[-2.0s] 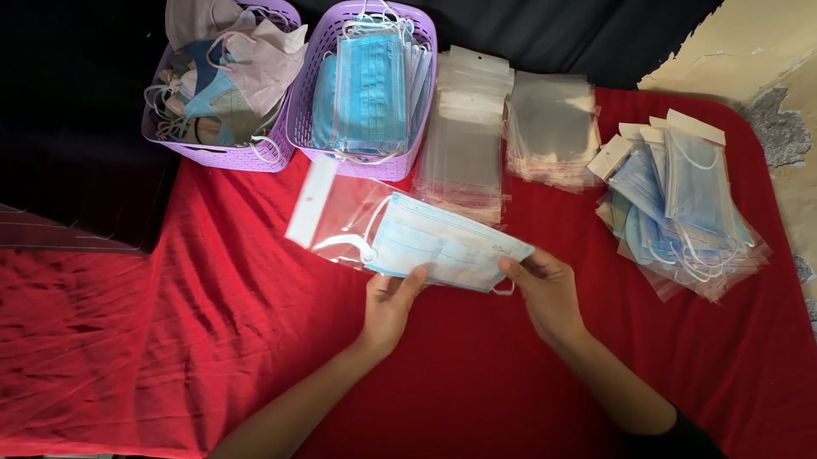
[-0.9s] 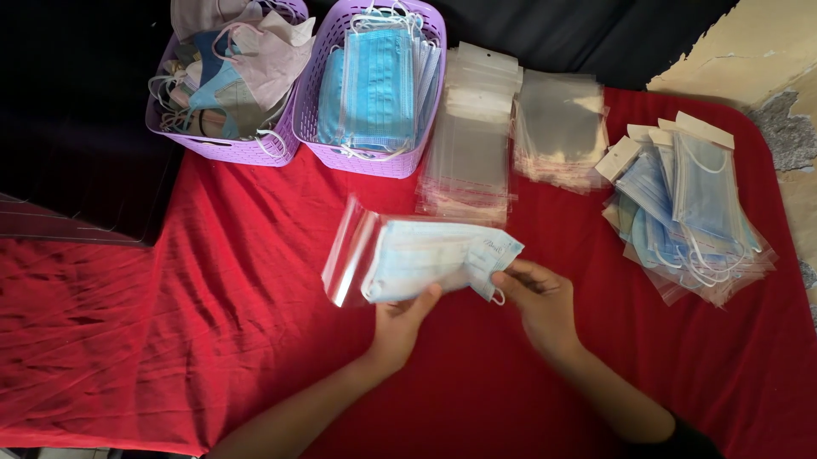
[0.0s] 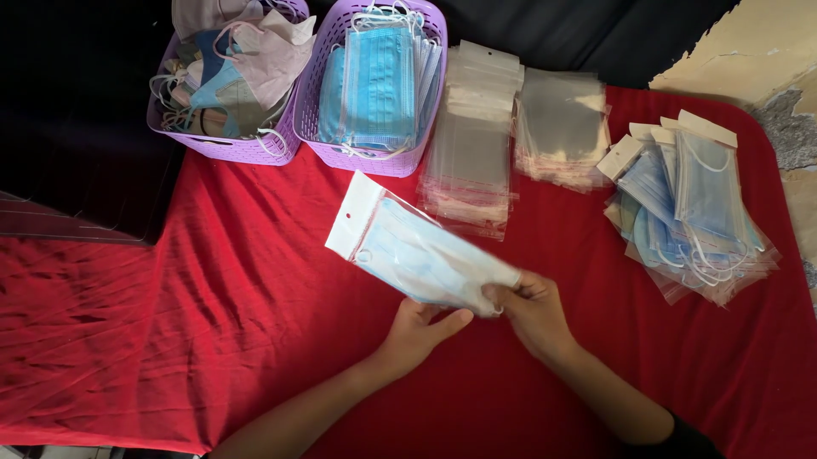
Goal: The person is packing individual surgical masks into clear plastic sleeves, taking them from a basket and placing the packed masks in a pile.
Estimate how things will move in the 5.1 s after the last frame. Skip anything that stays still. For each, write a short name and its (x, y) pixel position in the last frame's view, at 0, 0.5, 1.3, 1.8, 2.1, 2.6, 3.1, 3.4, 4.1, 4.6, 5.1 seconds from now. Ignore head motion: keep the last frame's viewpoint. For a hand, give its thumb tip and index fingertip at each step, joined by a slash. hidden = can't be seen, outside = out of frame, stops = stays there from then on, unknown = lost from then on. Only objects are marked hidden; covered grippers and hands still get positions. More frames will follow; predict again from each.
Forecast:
light blue surgical mask: (431, 260) (423, 259) (637, 218) (691, 234) (701, 253) stops
clear plastic sleeve with white header: (421, 252) (407, 255) (632, 211) (688, 231) (698, 252) stops
light blue surgical mask: (380, 84) (380, 84) (380, 84) (380, 84) (380, 84) (378, 73) (371, 71) (385, 14) (454, 272) (437, 289) (444, 274)
clear plastic sleeve with white header: hidden hidden hidden hidden hidden hidden hidden hidden (473, 142) (474, 164) (480, 207)
left hand: (476, 318)/(473, 287) (443, 286)/(429, 256) (464, 326)/(469, 281) (457, 318)/(455, 273) (446, 286)/(452, 253) (395, 89)/(384, 74) (391, 107)/(374, 86) (367, 64)/(370, 42) (425, 274)/(435, 261) (412, 276)/(427, 265) (439, 222)/(451, 253)
right hand: (485, 287)/(484, 269) (495, 277)/(498, 258) (691, 234)/(695, 215) (675, 235)/(713, 218) (468, 315)/(461, 267) (452, 331)/(436, 294) (454, 329)/(437, 292) (456, 329)/(440, 289) (498, 250)/(495, 260) (507, 196)/(507, 180) (514, 236)/(514, 194)

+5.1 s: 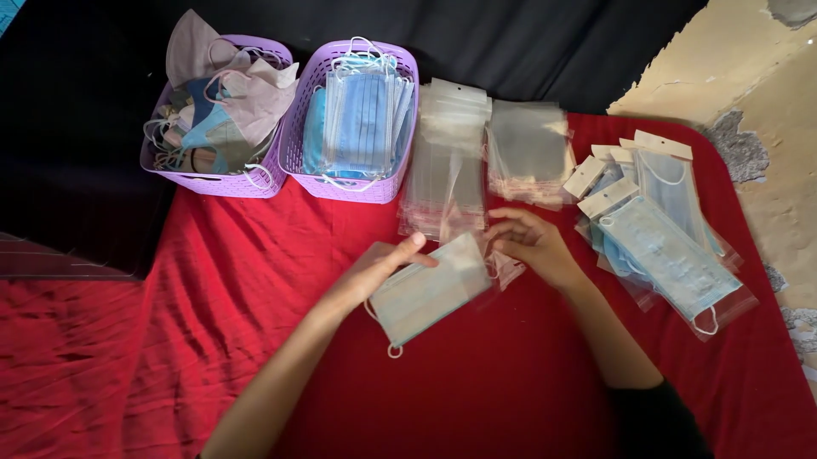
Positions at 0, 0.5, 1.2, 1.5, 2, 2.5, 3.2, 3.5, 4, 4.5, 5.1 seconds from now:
light blue surgical mask: (429, 288) (448, 285) (456, 267) (451, 271) (466, 290) (452, 268) (468, 262) (487, 257) (523, 209) (513, 214) (502, 221)
clear plastic sleeve with white header: (460, 223) (466, 257) (427, 204) (430, 215) (432, 240) (462, 323) (421, 304) (390, 292) (391, 281) (391, 283) (384, 289)
left hand: (420, 237)/(434, 267) (442, 275)/(442, 263) (400, 226)/(404, 215) (420, 238)/(425, 225) (411, 277)/(440, 252) (432, 282)/(443, 330) (435, 280)/(441, 271) (418, 274)/(419, 263) (407, 253)/(413, 252) (410, 256)/(412, 246) (409, 262)/(422, 237)
right hand: (495, 249)/(491, 210) (501, 225)/(491, 216) (492, 246)/(498, 203) (513, 232)/(475, 233) (498, 259)/(493, 253) (491, 291)/(483, 276) (502, 251)/(501, 221) (516, 243)/(515, 234) (565, 209)/(571, 190) (550, 211)/(555, 198) (540, 218)/(545, 198)

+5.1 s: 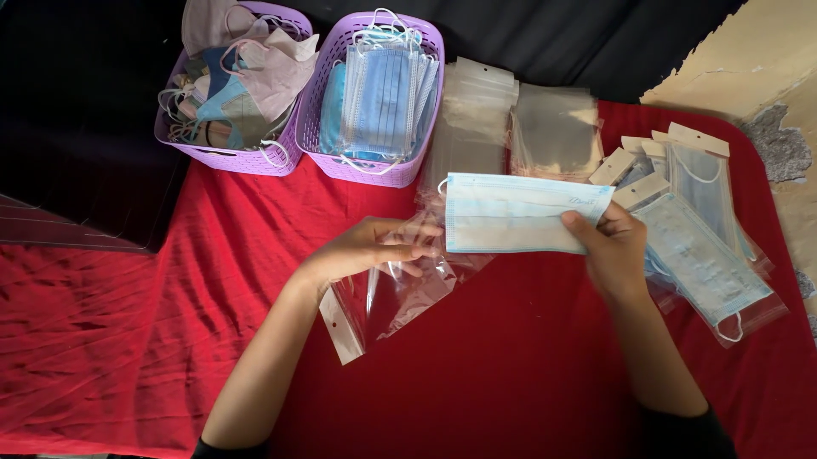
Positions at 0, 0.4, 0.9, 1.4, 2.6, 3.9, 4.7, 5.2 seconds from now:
light blue surgical mask: (526, 214) (531, 209) (535, 211) (563, 199) (497, 260) (505, 250) (513, 239) (506, 245)
clear plastic sleeve with white header: (402, 280) (404, 276) (406, 276) (405, 273) (384, 311) stops
left hand: (429, 253)/(442, 227) (425, 249)/(438, 221) (424, 252)/(443, 228) (419, 248)/(440, 226) (451, 288)/(452, 260) (450, 287)/(452, 265) (449, 274)/(455, 256) (435, 274)/(444, 253)
right hand: (566, 213)/(573, 193) (577, 218)/(585, 205) (584, 215)/(590, 208) (613, 205)/(622, 183) (530, 232)/(529, 237) (530, 232)/(533, 219) (542, 223)/(545, 211) (534, 227)/(543, 221)

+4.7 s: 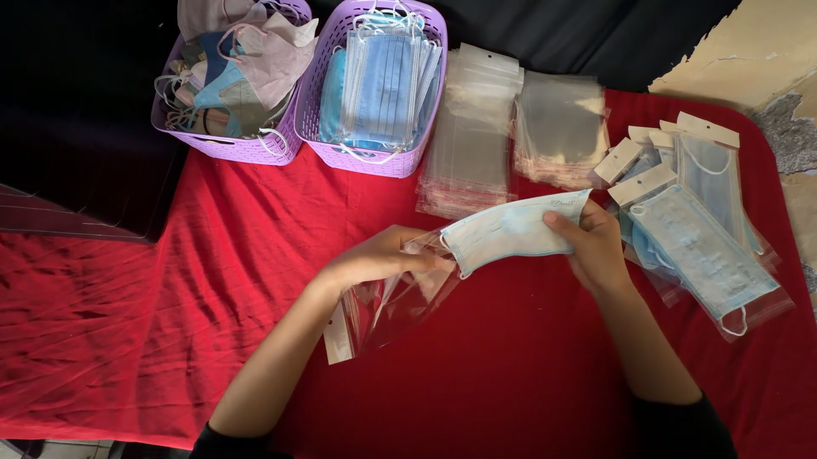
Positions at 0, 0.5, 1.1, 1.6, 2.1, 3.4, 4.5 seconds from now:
light blue surgical mask: (516, 229) (509, 235) (539, 256) (462, 298) (475, 266) (493, 247) (528, 230)
clear plastic sleeve with white header: (393, 296) (387, 295) (393, 285) (405, 292) (434, 235) (389, 209) (392, 216)
left hand: (450, 264)/(457, 246) (436, 264)/(446, 244) (438, 256)/(443, 251) (465, 277)/(469, 248) (400, 296)/(401, 320) (422, 218)/(409, 186) (439, 226)/(441, 215)
right hand: (546, 213)/(549, 201) (538, 217)/(546, 211) (583, 219)/(579, 212) (490, 265)/(487, 258) (516, 234)/(517, 229) (534, 223)/(531, 212) (572, 203)/(570, 196)

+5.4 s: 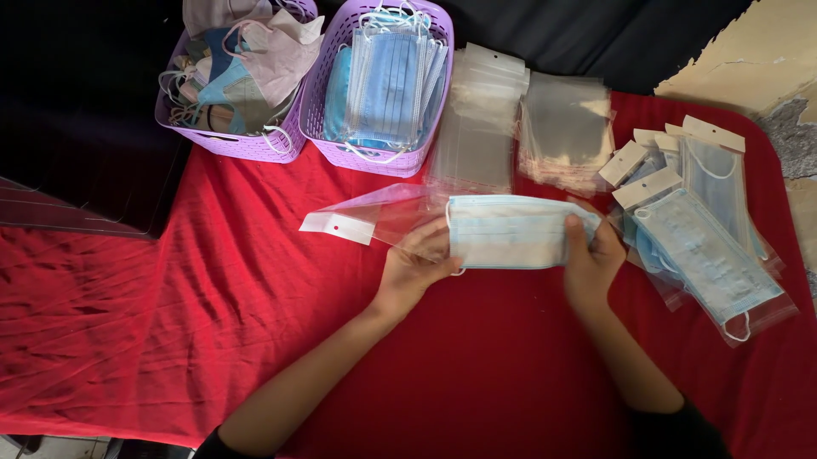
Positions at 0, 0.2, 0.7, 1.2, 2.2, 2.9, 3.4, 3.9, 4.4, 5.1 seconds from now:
light blue surgical mask: (520, 232) (509, 229) (504, 232) (504, 233) (493, 238) (461, 235) (463, 234) (462, 246) (474, 229) (449, 223)
clear plastic sleeve with white header: (389, 214) (386, 214) (390, 212) (391, 213) (414, 229) (435, 229) (431, 226) (437, 240) (449, 221) (436, 218)
left hand: (464, 261)/(451, 218) (445, 241)/(438, 212) (434, 233)/(431, 211) (444, 239)/(434, 208) (443, 248)/(447, 227) (456, 256)/(454, 232) (447, 250)/(451, 245) (474, 272)/(464, 239) (423, 236)/(418, 216) (426, 228)/(419, 212)
right hand: (573, 213)/(573, 204) (532, 225)/(553, 222) (530, 232)/(544, 228) (533, 235)/(546, 233) (535, 239)/(528, 235) (520, 246)/(519, 234) (521, 244)/(522, 233) (516, 249)/(519, 236) (529, 237)/(532, 221) (547, 229)/(562, 200)

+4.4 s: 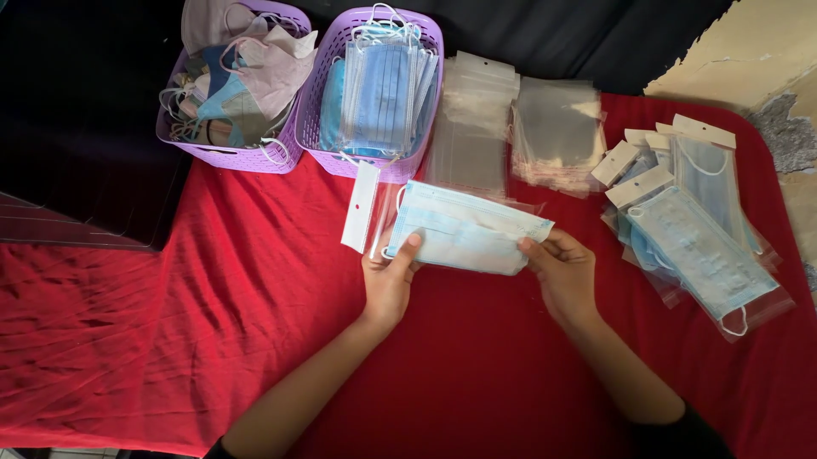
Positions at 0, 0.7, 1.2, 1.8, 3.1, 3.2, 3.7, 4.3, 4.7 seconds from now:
light blue surgical mask: (467, 231) (441, 225) (525, 196) (680, 223) (696, 221) stops
clear plastic sleeve with white header: (442, 223) (429, 221) (515, 189) (675, 219) (693, 220) stops
blue and white surgical mask: (378, 94) (378, 94) (378, 94) (378, 94) (378, 69) (386, 54) (448, 265) (439, 278) (437, 285)
left hand: (417, 239)/(412, 219) (419, 230)/(412, 215) (458, 279)/(446, 223) (462, 295)/(451, 236) (377, 110)/(374, 102) (379, 84)/(376, 81) (426, 277)/(430, 268) (423, 287)/(419, 250) (421, 287)/(426, 246)
right hand: (520, 237)/(524, 221) (537, 228)/(551, 200) (601, 208)/(609, 193) (710, 211)/(743, 196) (438, 326)/(427, 276) (438, 325)/(426, 277) (480, 264)/(473, 252) (500, 192)/(507, 191) (532, 182)/(534, 185)

